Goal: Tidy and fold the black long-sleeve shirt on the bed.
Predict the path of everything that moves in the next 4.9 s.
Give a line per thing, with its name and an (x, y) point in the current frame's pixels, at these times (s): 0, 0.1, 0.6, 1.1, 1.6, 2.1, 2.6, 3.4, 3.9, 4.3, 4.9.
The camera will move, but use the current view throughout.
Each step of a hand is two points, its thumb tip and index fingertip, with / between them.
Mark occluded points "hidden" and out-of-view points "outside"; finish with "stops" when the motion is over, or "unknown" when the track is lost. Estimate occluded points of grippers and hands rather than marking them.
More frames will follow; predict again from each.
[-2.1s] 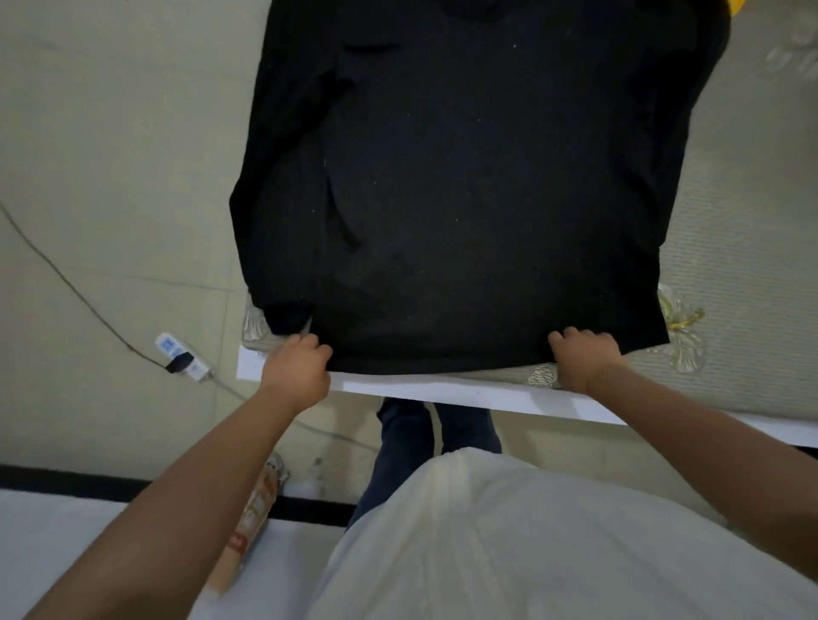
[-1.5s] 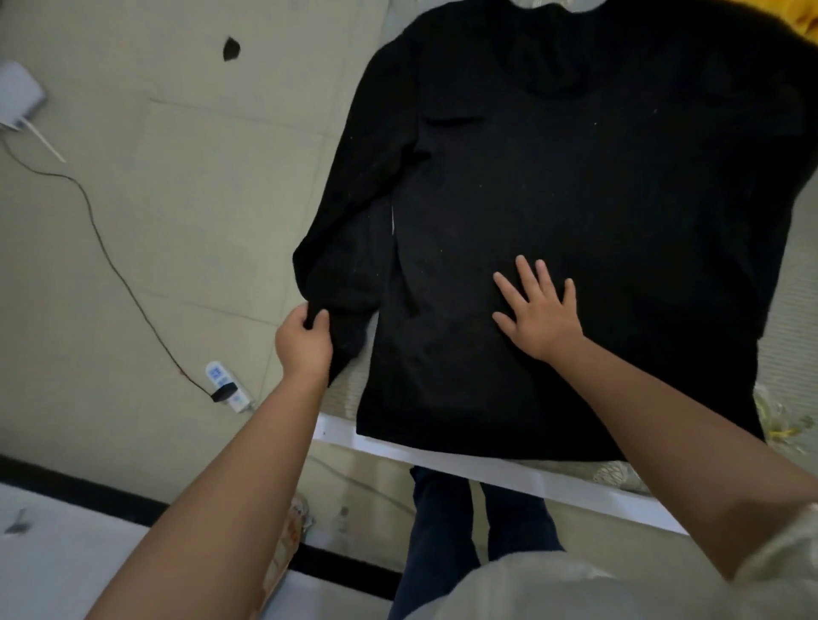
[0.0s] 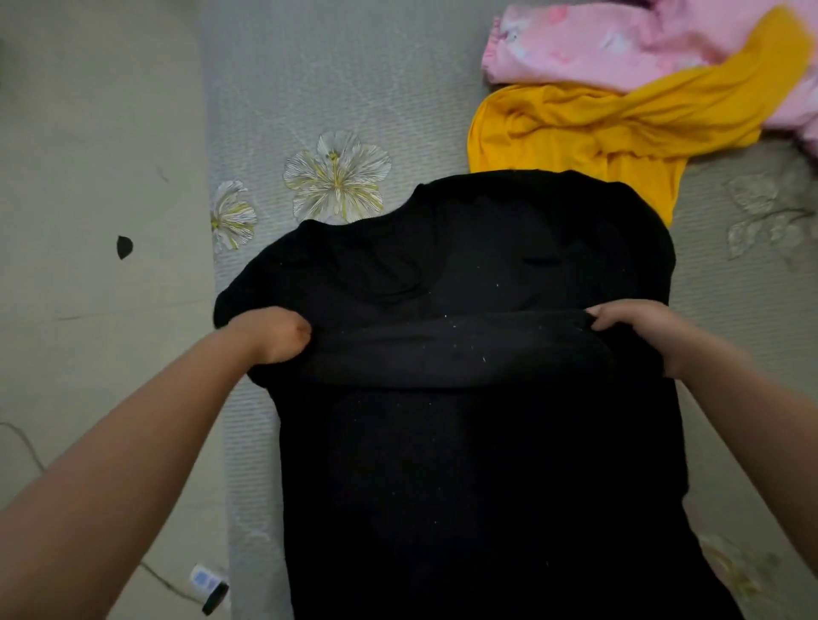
black long-sleeve shirt: (473, 409) (471, 402) (466, 400) (453, 407) (450, 398) (439, 398) (450, 421) (490, 401) (481, 488) (431, 452) (410, 420)
left hand: (302, 326)/(297, 340) (294, 304)/(287, 307) (294, 395)/(296, 384) (275, 431)/(276, 416) (217, 320)/(234, 313) (229, 332)/(227, 304) (379, 385)/(362, 344) (529, 458)/(509, 393) (355, 411)/(338, 387) (321, 388)/(290, 385) (285, 357)/(285, 349)
right hand: (591, 329)/(569, 329) (573, 308)/(564, 316) (559, 280)/(570, 255) (578, 308)/(574, 263) (374, 340)/(369, 303) (395, 350)/(400, 311) (543, 339)/(542, 316) outside (486, 356)/(480, 311) (501, 392)/(496, 351) (523, 356)/(516, 332)

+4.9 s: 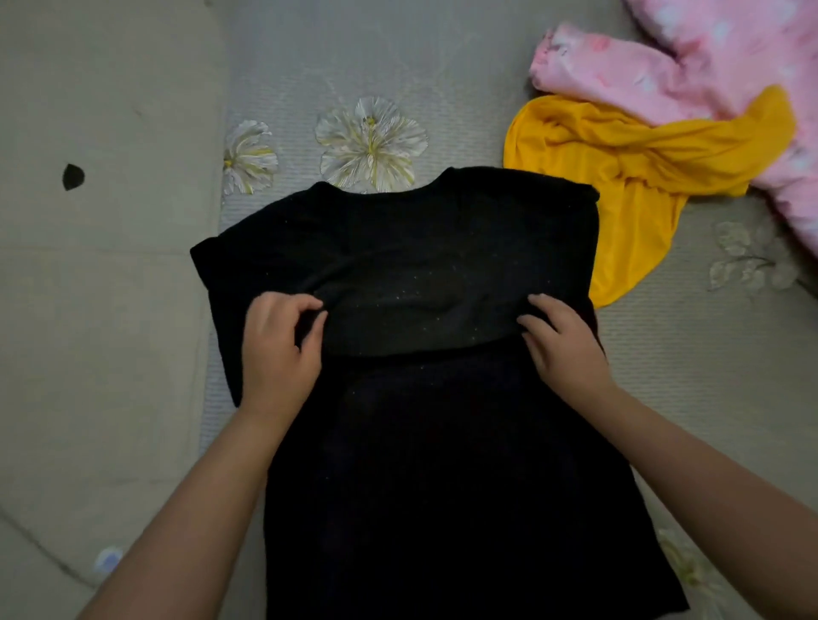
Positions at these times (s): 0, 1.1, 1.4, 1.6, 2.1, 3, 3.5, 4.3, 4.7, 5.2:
black long-sleeve shirt: (428, 396) (428, 396) (423, 391) (428, 394) (419, 383) (442, 382) (452, 390) (447, 455) (434, 498) outside
left hand: (314, 312)/(316, 303) (376, 355)/(376, 326) (359, 380)/(372, 362) (383, 369)/(380, 365) (365, 315)/(355, 278) (368, 306)/(357, 269) (441, 573)/(416, 516) outside/(427, 611) outside outside
right hand: (534, 351)/(532, 327) (570, 307)/(570, 291) (616, 321)/(606, 313) (600, 335)/(588, 317) (590, 213)/(598, 211) (527, 372)/(522, 333) (552, 389)/(536, 348) outside/(621, 618) outside outside

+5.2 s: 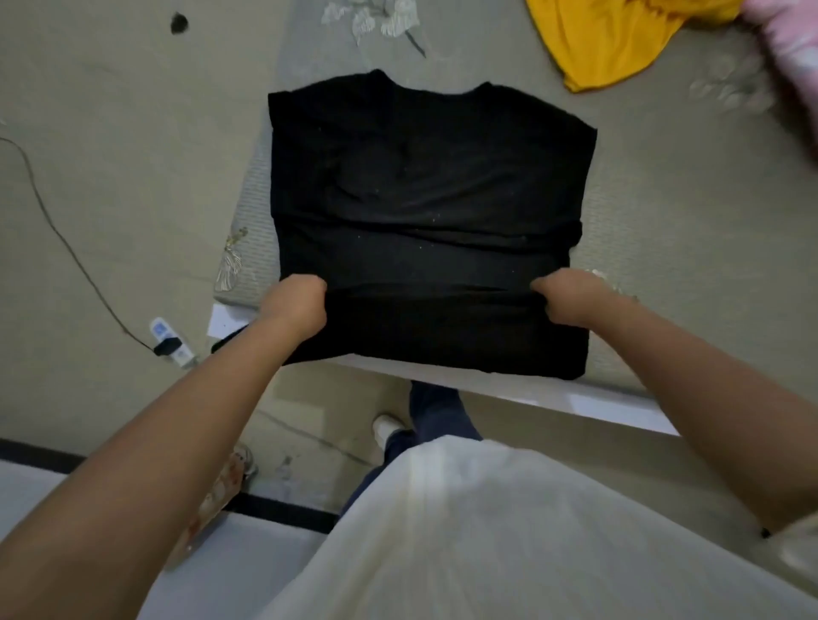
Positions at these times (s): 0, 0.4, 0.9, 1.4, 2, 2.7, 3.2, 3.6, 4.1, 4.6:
black long-sleeve shirt: (428, 230) (445, 194) (436, 159) (428, 172) (437, 171) (444, 163) (440, 170) (447, 155) (489, 164) (469, 146)
left hand: (307, 305)/(314, 306) (308, 156)/(310, 153) (324, 55)/(309, 53) (392, 191)/(373, 170) (339, 151)/(323, 123) (331, 139)/(311, 100) (348, 222)/(323, 186) (489, 175)/(500, 148) (560, 166)/(607, 167) (495, 87)/(495, 99)
right hand: (550, 303)/(536, 294) (589, 160)/(579, 149) (585, 80)/(581, 76) (490, 198)/(500, 180) (552, 171)/(576, 157) (557, 157)/(579, 133) (554, 224)/(582, 210) (555, 237)/(564, 249) (560, 238)/(559, 245) (481, 213)/(494, 211)

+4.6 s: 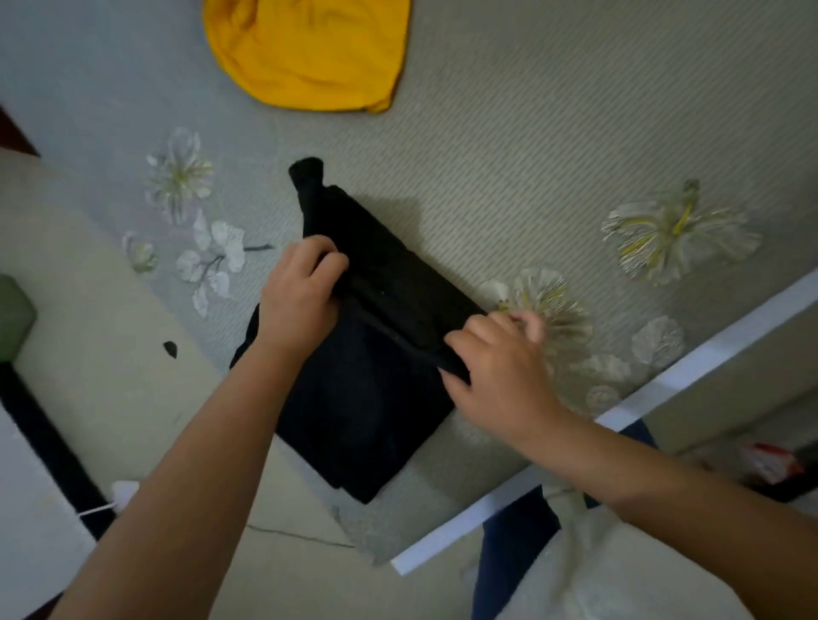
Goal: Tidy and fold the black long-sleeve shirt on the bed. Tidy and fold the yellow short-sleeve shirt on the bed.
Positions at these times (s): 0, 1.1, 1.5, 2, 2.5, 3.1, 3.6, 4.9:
black long-sleeve shirt: (371, 345) (312, 382) (355, 393) hidden hidden hidden hidden hidden
left hand: (324, 277)/(338, 269) (281, 450)/(279, 427) (286, 375)/(309, 359) unknown
right hand: (448, 374)/(457, 360) (369, 483)/(354, 485) (517, 408)/(493, 397) unknown

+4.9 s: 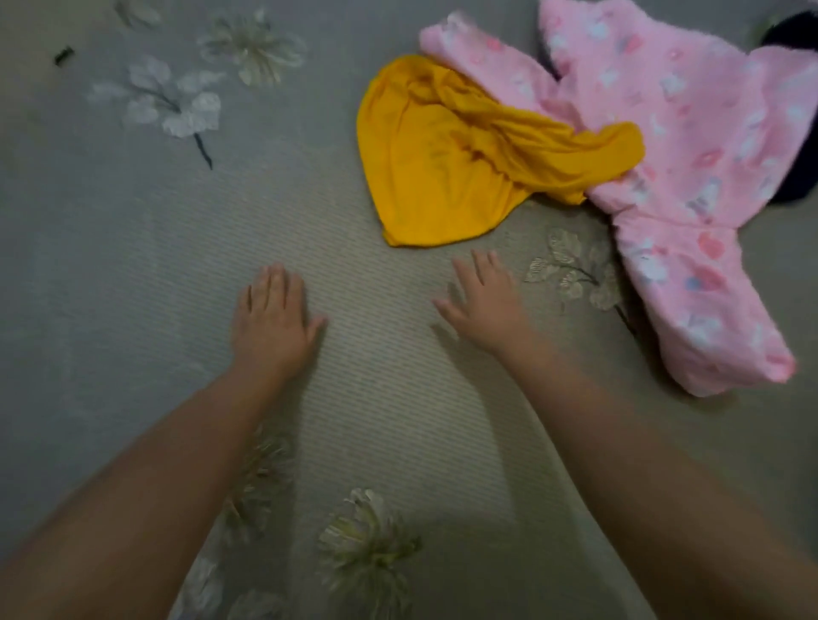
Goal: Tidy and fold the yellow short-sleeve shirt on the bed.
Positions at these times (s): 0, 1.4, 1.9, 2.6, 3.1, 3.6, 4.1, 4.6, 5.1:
yellow short-sleeve shirt: (467, 151) (488, 382) (543, 466) (533, 453) (551, 469) (602, 460) outside hidden hidden
left hand: (321, 308)/(291, 265) (432, 462)/(431, 449) (511, 421)/(511, 379) (469, 442)/(476, 457) (450, 436)/(435, 425) (615, 306)/(591, 296) unknown
right hand: (436, 295)/(455, 253) (561, 554)/(552, 554) (677, 482)/(661, 458) (614, 476)/(607, 470) (659, 540)/(660, 536) (741, 519)/(720, 497) unknown

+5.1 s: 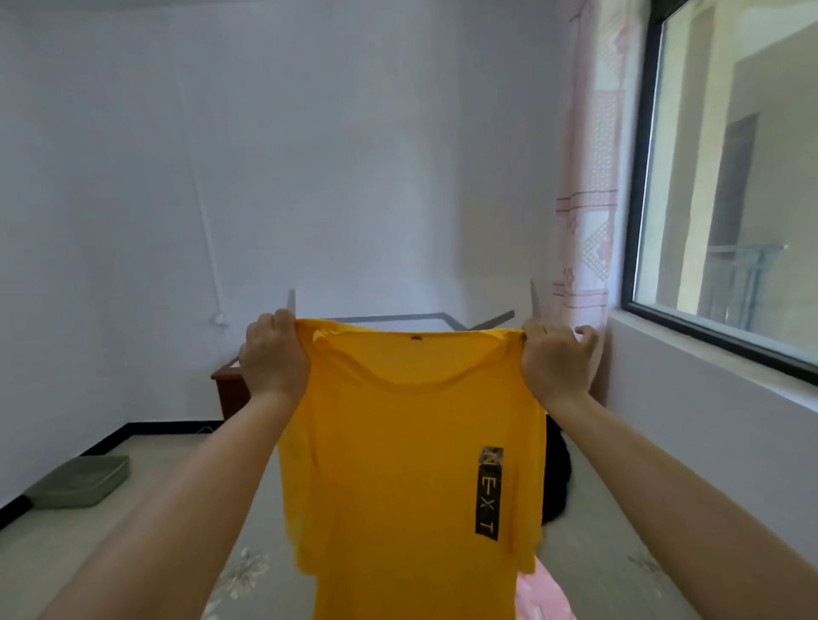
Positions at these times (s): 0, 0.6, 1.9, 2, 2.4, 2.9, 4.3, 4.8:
yellow short-sleeve shirt: (415, 479) outside outside outside outside outside outside outside
left hand: (282, 329)/(281, 322) (32, 470)/(39, 471) outside outside (132, 585)/(136, 581) outside/(205, 618) outside outside
right hand: (537, 331)/(533, 335) (429, 422)/(429, 413) (286, 597)/(294, 588) (285, 604)/(291, 599) (292, 550)/(304, 544) (278, 611)/(290, 588) outside outside

